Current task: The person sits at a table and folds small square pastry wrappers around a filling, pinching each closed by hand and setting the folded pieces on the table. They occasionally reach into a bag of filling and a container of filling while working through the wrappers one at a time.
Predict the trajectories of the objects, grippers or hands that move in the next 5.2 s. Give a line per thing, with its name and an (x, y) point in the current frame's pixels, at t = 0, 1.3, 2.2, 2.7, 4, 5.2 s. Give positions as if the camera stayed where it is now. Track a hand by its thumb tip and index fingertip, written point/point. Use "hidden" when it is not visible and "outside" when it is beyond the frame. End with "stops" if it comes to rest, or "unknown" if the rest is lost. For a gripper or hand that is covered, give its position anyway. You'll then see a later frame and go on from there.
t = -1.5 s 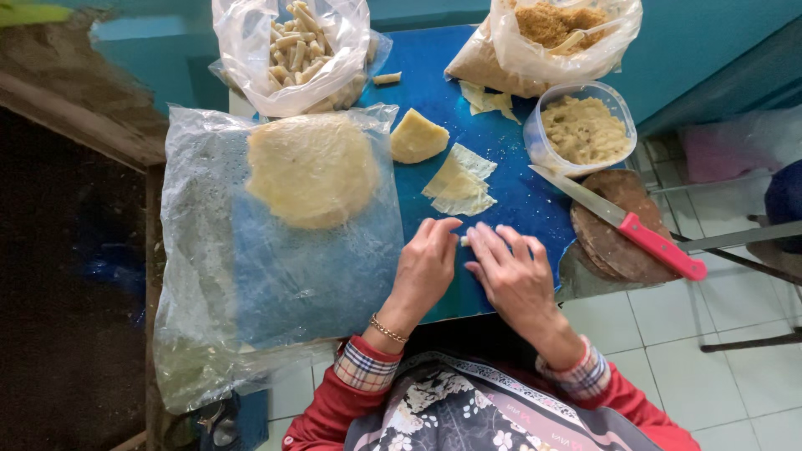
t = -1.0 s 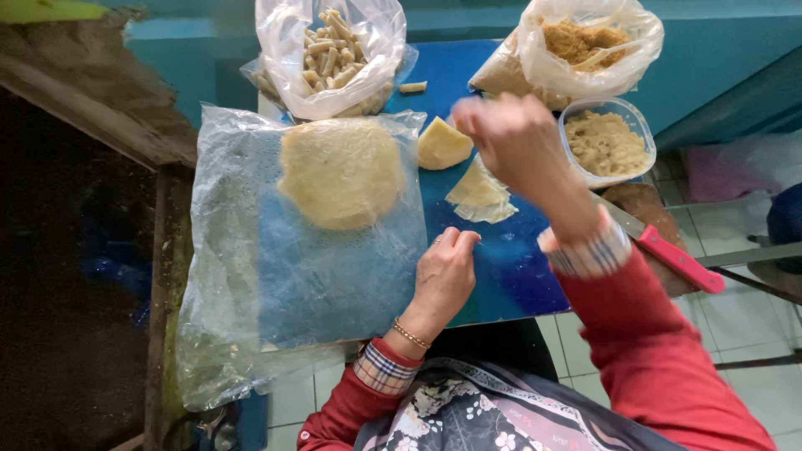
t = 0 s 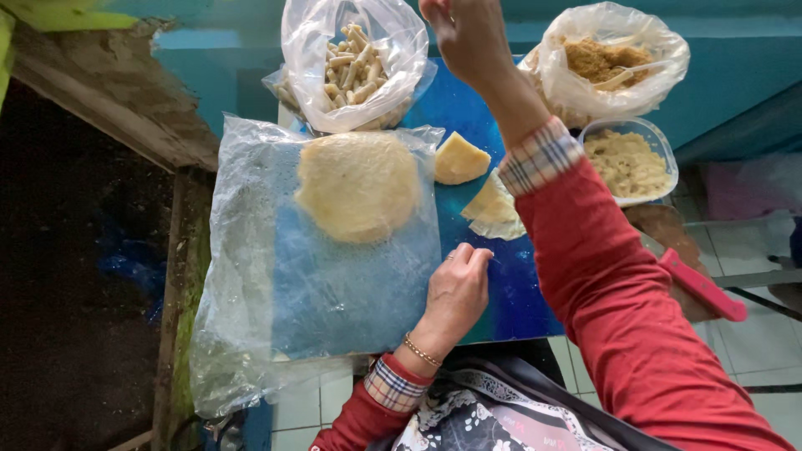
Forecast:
thin pastry wrapper piece: (490, 207) (498, 201) (516, 256) (518, 265) (525, 269) (523, 271)
small cream plastic spoon: (618, 80) (618, 80) (618, 80) (618, 80) (617, 62) (532, 263)
left hand: (484, 265)/(488, 256) (490, 248)/(505, 223) (495, 297)/(508, 279) (497, 307)/(509, 289) (495, 302)/(504, 288) (497, 294)/(514, 270)
right hand: (427, 5)/outside (524, 237)/(530, 232) (592, 249)/(583, 234) (611, 205)/(618, 193) (627, 42)/(638, 46) (561, 254)/(557, 253)

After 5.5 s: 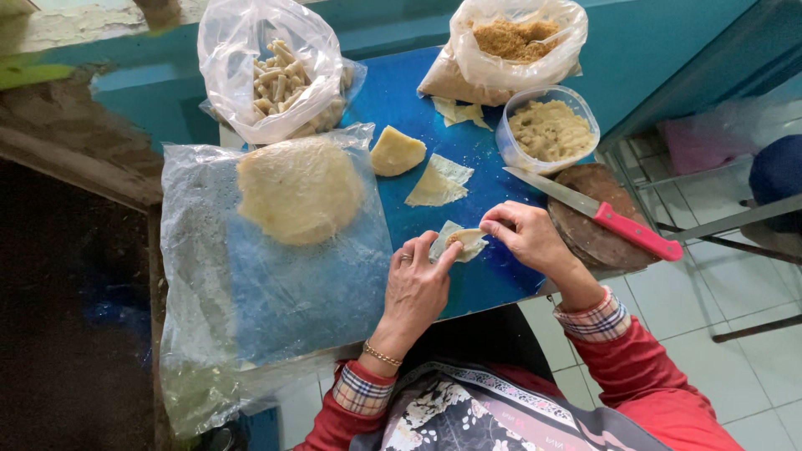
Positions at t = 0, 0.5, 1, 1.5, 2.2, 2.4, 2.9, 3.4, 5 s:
thin pastry wrapper piece: (457, 244) (457, 245) (458, 245) (460, 242) (460, 241) (458, 242) (457, 244) (451, 236) (449, 221)
small cream plastic spoon: (467, 236) (466, 235) (475, 228) (545, 29) (517, 38) stops
left hand: (442, 272)/(458, 243) (444, 271)/(458, 242) (438, 266)/(448, 241) (444, 268)/(449, 245) (437, 255)/(431, 257) (438, 254)/(433, 253) (453, 262)/(450, 250) (456, 252)/(452, 250) (432, 225)/(435, 211)
right hand: (484, 224)/(485, 223) (486, 222)/(487, 219) (499, 214)/(498, 212) (587, 22)/(574, 23) (486, 245)/(493, 237) (482, 244)/(487, 239) (469, 266)/(465, 246) (458, 248)/(461, 239) (458, 246)/(455, 218)

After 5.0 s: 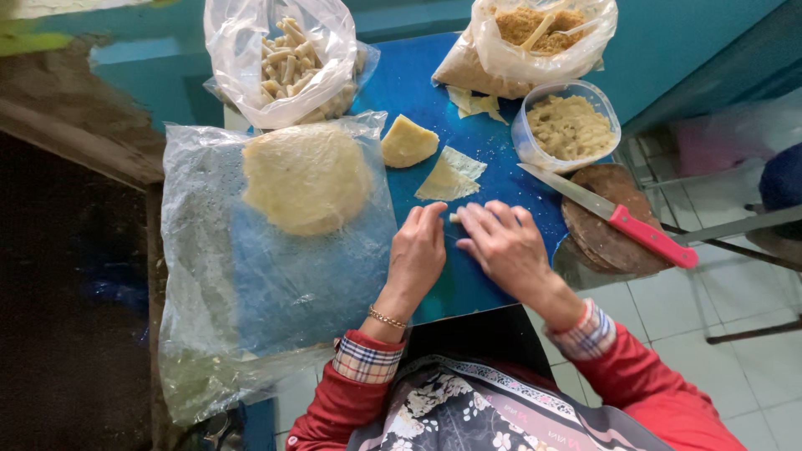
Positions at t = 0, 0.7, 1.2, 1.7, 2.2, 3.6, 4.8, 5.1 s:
thin pastry wrapper piece: (456, 218) (285, 16) hidden hidden hidden hidden hidden hidden
small cream plastic spoon: (540, 30) (540, 30) (540, 30) (540, 30) (513, 31) (535, 9) (454, 173) (456, 171)
left hand: (438, 221)/(442, 207) (429, 231)/(434, 212) (422, 220)/(417, 190) (417, 207)/(416, 199) (419, 181)/(410, 178) (426, 185)/(418, 172) (430, 192)/(445, 181) (418, 180)/(423, 174)
right hand: (464, 244)/(463, 215) (331, 16)/outside (468, 197)/(480, 193) (507, 144)/(507, 142) (519, 6)/(523, 3) outside/(560, 1) (476, 170)/(469, 165) (478, 167)/(472, 164)

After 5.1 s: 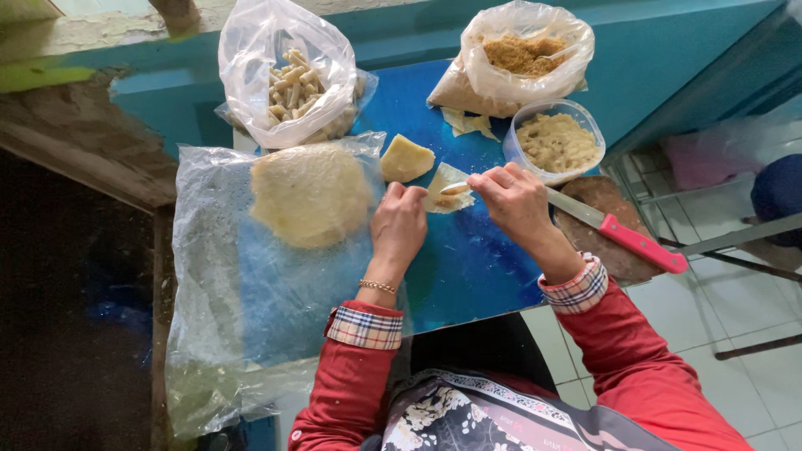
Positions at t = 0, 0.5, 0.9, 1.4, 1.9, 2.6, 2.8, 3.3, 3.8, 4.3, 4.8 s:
thin pastry wrapper piece: (447, 192) (447, 192) (447, 192) (451, 189) (452, 189) (449, 189) (450, 189) (450, 189) (444, 187) (444, 195) (447, 216)
small cream plastic spoon: (456, 189) (533, 42) (524, 46) (513, 52) stops
left hand: (420, 200)/(424, 194) (421, 203)/(417, 204) (424, 204)/(416, 202) (431, 197)/(424, 199) (437, 205)/(432, 198) (438, 209)/(433, 198) (438, 209)/(432, 198) (438, 208)/(434, 199) (436, 196)/(435, 197) (444, 213)/(441, 214) (444, 220)/(442, 218)
right hand: (477, 185)/(470, 182) (563, 36)/(564, 38) (509, 39)/(498, 29) (469, 202)/(478, 197) (466, 201)/(474, 194) (458, 192)/(462, 189) (468, 197)/(474, 186) (459, 197)/(465, 193) (448, 211)/(449, 200) (452, 213)/(457, 210) (452, 223)/(455, 216)

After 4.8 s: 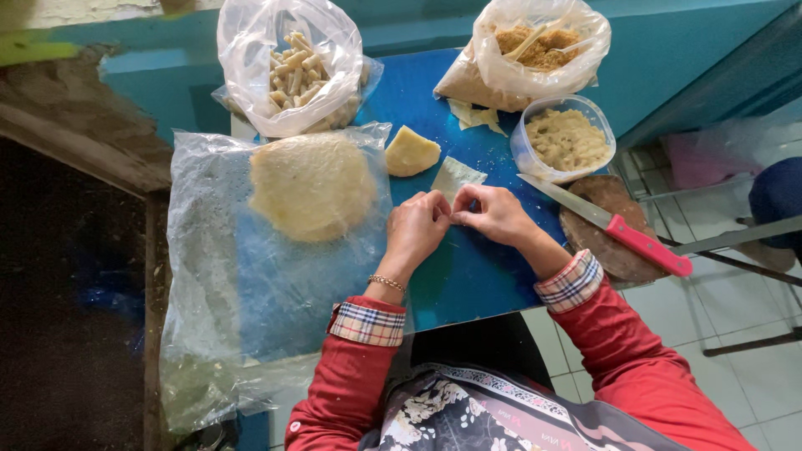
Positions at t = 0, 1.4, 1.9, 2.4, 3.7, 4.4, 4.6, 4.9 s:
thin pastry wrapper piece: (450, 210) (451, 224) (452, 210) (285, 28) hidden hidden hidden hidden
small cream plastic spoon: (524, 45) (524, 45) (524, 45) (524, 45) (523, 71) (467, 164) (469, 162) (487, 127)
left hand: (446, 214)/(445, 213) (444, 237)/(446, 226) (426, 212)/(429, 193) (429, 228)/(434, 210) (434, 195)/(439, 187) (436, 189)/(460, 175) (433, 188)/(453, 175) (423, 179)/(425, 173)
right hand: (454, 218)/(458, 211) (461, 226)/(463, 222) (456, 229)/(455, 201) (360, 26)/outside (562, 60)/(556, 65) (484, 145)/(484, 144) (484, 142)/(484, 140) (521, 106)/(515, 107)

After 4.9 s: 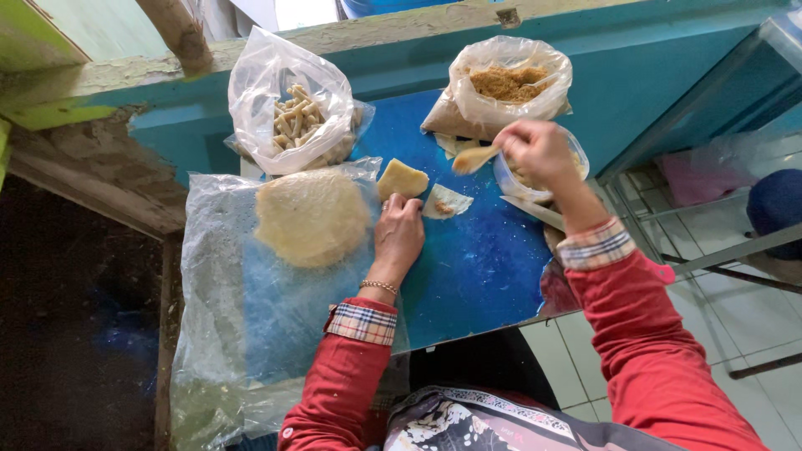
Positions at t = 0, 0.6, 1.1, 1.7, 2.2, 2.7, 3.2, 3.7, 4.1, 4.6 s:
small cream plastic spoon: (474, 159) (496, 119) (515, 84) stops
left hand: (419, 209)/(421, 204) (433, 213)/(422, 208) (437, 203)/(428, 204) (436, 206)/(431, 203) (435, 210)/(430, 205) (440, 214)/(436, 202) (437, 207)/(435, 204) (432, 200)/(432, 199) (437, 195)/(437, 198) (441, 199)/(439, 201)
right hand: (503, 139)/(498, 140) (507, 97)/(504, 92) (458, 199)/(465, 196) (452, 207)/(455, 186) (462, 188)/(468, 176) (456, 210)/(451, 192) (445, 215)/(447, 206) (443, 214)/(446, 207) (445, 198)/(446, 195) (446, 198)/(445, 196)

